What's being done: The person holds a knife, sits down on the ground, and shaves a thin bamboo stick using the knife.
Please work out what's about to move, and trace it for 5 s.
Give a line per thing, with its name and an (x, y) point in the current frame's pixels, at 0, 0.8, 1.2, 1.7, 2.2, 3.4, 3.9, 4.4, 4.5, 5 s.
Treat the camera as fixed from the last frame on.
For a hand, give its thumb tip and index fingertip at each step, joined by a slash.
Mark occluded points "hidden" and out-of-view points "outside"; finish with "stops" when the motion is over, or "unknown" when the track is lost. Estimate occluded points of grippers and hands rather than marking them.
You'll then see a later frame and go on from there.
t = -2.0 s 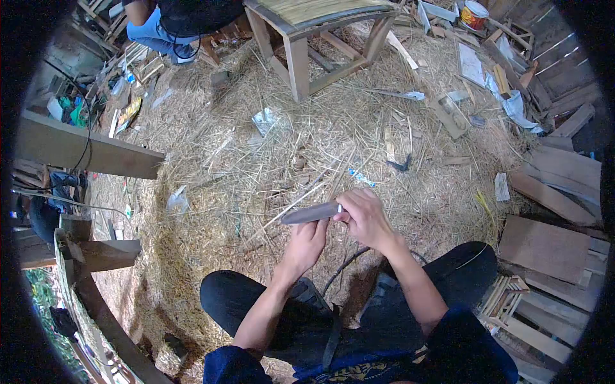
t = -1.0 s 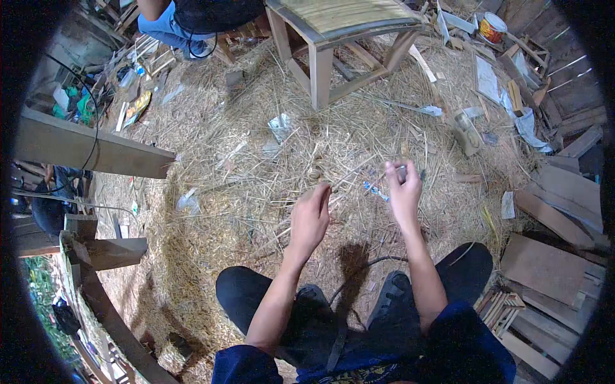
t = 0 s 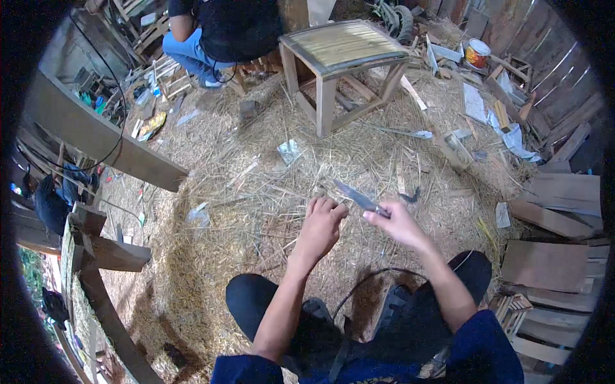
steel knife with dark handle: (364, 202) (386, 195) (377, 201) (363, 201) (364, 214) (376, 196) (400, 176) (402, 167) (397, 173) (363, 210)
thin bamboo stick: (313, 201) (368, 162) (361, 167) (361, 164) (379, 170) (352, 203) (370, 205) (354, 199) (351, 197) (358, 195)
left hand: (333, 220)/(342, 213) (363, 211)/(366, 205) (365, 209)/(369, 207) (356, 208)/(362, 211) (365, 218)/(366, 228) (351, 210)/(359, 214) (369, 231)/(370, 237) (353, 216)/(359, 220) (347, 209)/(356, 211) (353, 213)/(358, 220)
right hand: (364, 216)/(373, 222) (377, 213)/(373, 213) (369, 219)/(367, 215) (377, 211)/(375, 203) (378, 217)/(384, 208) (386, 205)/(391, 194) (411, 186)/(413, 181) (410, 179)/(416, 172) (406, 183)/(411, 177) (374, 216)/(377, 209)

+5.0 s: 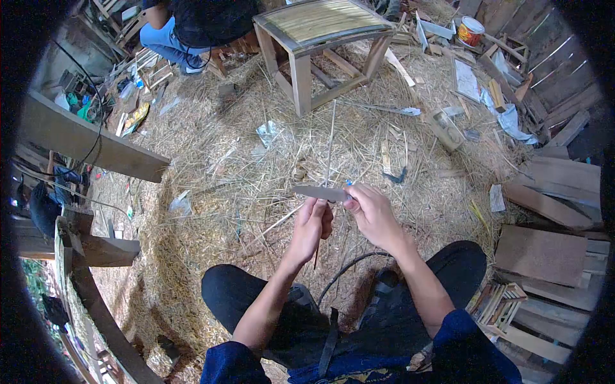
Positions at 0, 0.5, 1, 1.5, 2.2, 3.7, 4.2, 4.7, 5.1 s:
steel knife with dark handle: (332, 195) (339, 191) (336, 189) (324, 213) (317, 209) (368, 166) (353, 181) (374, 172) (337, 212)
thin bamboo stick: (328, 178) (342, 179) (312, 176) (341, 176) (328, 171) (341, 186) (343, 190) (351, 191) (356, 194)
left hand: (322, 198)/(329, 206) (338, 213)/(344, 217) (312, 202)/(321, 207) (331, 217)/(335, 217) (321, 207)/(327, 212) (325, 221)/(328, 227) (322, 225)/(320, 233) (332, 223)/(329, 231) (337, 223)/(329, 240)
right hand: (344, 202)/(349, 193) (360, 200)/(354, 188) (349, 199)/(353, 194) (340, 218)/(342, 208) (335, 215)/(330, 205) (381, 177)/(383, 174) (374, 185)/(369, 183) (380, 180)/(386, 174) (363, 205)/(368, 197)

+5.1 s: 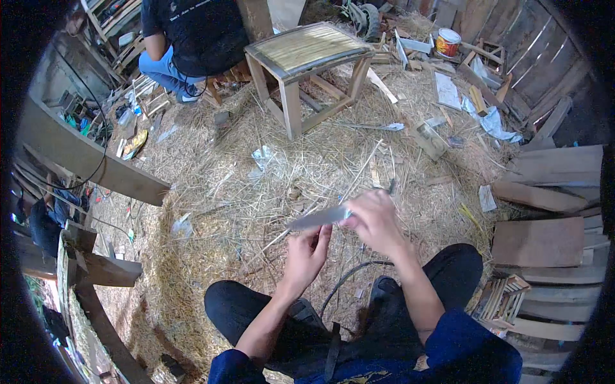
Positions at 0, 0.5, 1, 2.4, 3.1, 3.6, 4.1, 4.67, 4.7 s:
steel knife with dark handle: (329, 216) (387, 164) (348, 199) (349, 169) (340, 174) (381, 136) (346, 164) (339, 174) (331, 181)
thin bamboo stick: (344, 198) (351, 202) (350, 206) (341, 180) (342, 186) (331, 169) (342, 183) (341, 187) (338, 190)
left hand: (329, 224)/(323, 242) (334, 227)/(326, 240) (335, 226)/(328, 241) (330, 218)/(330, 202) (327, 221)/(327, 206) (317, 215)/(318, 192) (330, 220)/(333, 202) stops
right hand: (351, 207)/(356, 201) (397, 174)/(402, 169) (358, 207)/(364, 199) (366, 171)/(369, 178) (355, 173)/(358, 184) (383, 147)/(380, 157) (352, 171)/(360, 179) (349, 176)/(352, 177) (343, 182)/(346, 183)

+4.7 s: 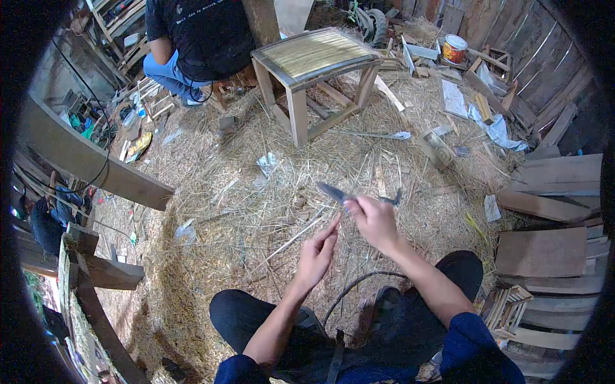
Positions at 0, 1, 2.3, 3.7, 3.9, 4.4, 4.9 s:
steel knife with dark handle: (339, 195) (344, 188) (359, 170) (364, 162) (333, 208) (362, 167) (350, 185)
right hand: (352, 197)/(354, 197) (351, 196)/(359, 203) (363, 180)/(368, 189) (363, 177)/(367, 185) (337, 213)/(349, 214) (367, 177)/(368, 187) (358, 194)/(360, 201)

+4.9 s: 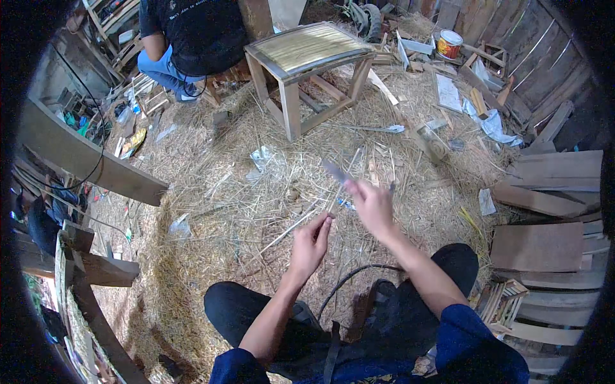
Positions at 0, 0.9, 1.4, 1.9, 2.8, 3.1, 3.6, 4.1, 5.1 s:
steel knife with dark handle: (341, 176) (351, 162) (345, 170) (342, 172) (352, 164) (347, 174) (367, 151) (362, 156) (371, 154)
thin bamboo stick: (342, 186) (342, 191) (341, 189) (339, 187) (338, 186) (338, 185) (352, 189) (352, 189) (357, 193)
left hand: (328, 222)/(328, 216) (328, 221)/(328, 215) (328, 222)/(329, 218) (326, 218)/(326, 212) (326, 218)/(328, 208) (325, 221)/(327, 210) (336, 227)/(339, 206) (337, 225)/(340, 208) (343, 229)/(347, 212)
right hand: (349, 185)/(351, 192) (356, 173)/(358, 183) (354, 178)/(353, 186) (352, 178)/(353, 192) (359, 171)/(365, 182) (352, 181)/(353, 182) (373, 161)/(372, 174) (372, 164)/(371, 179) (378, 163)/(372, 181)

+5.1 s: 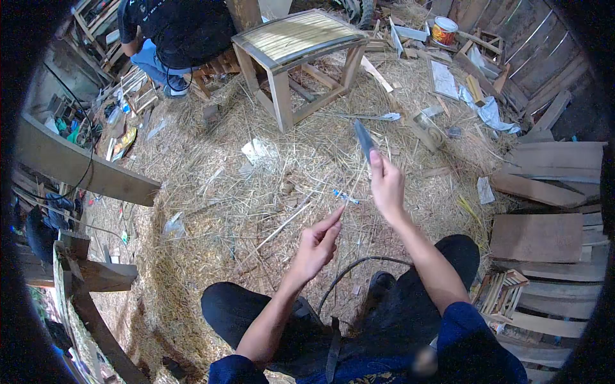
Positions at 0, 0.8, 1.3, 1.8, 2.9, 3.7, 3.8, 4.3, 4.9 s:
steel knife with dark handle: (367, 145) (332, 177) (356, 148) (323, 188) (332, 182) (369, 141) (383, 135) (359, 150) (370, 142)
thin bamboo stick: (354, 187) (336, 189) (337, 187) (333, 179) (337, 186) (346, 185) (353, 181) (341, 187) (343, 187)
left hand: (339, 226)/(343, 207) (327, 219)/(328, 205) (324, 221)/(322, 217) (321, 218)/(319, 216) (326, 218)/(325, 215) (329, 219)/(330, 207) (331, 217)/(333, 203) (323, 215)/(324, 217) (327, 216)/(326, 212)
right hand: (375, 154)/(368, 173) (344, 181)/(346, 185) (364, 156)/(360, 167) (336, 186)/(338, 191) (341, 187)/(342, 197) (378, 147)/(376, 161) (388, 143)/(384, 158) (368, 156)/(374, 170) (375, 154)/(379, 167)

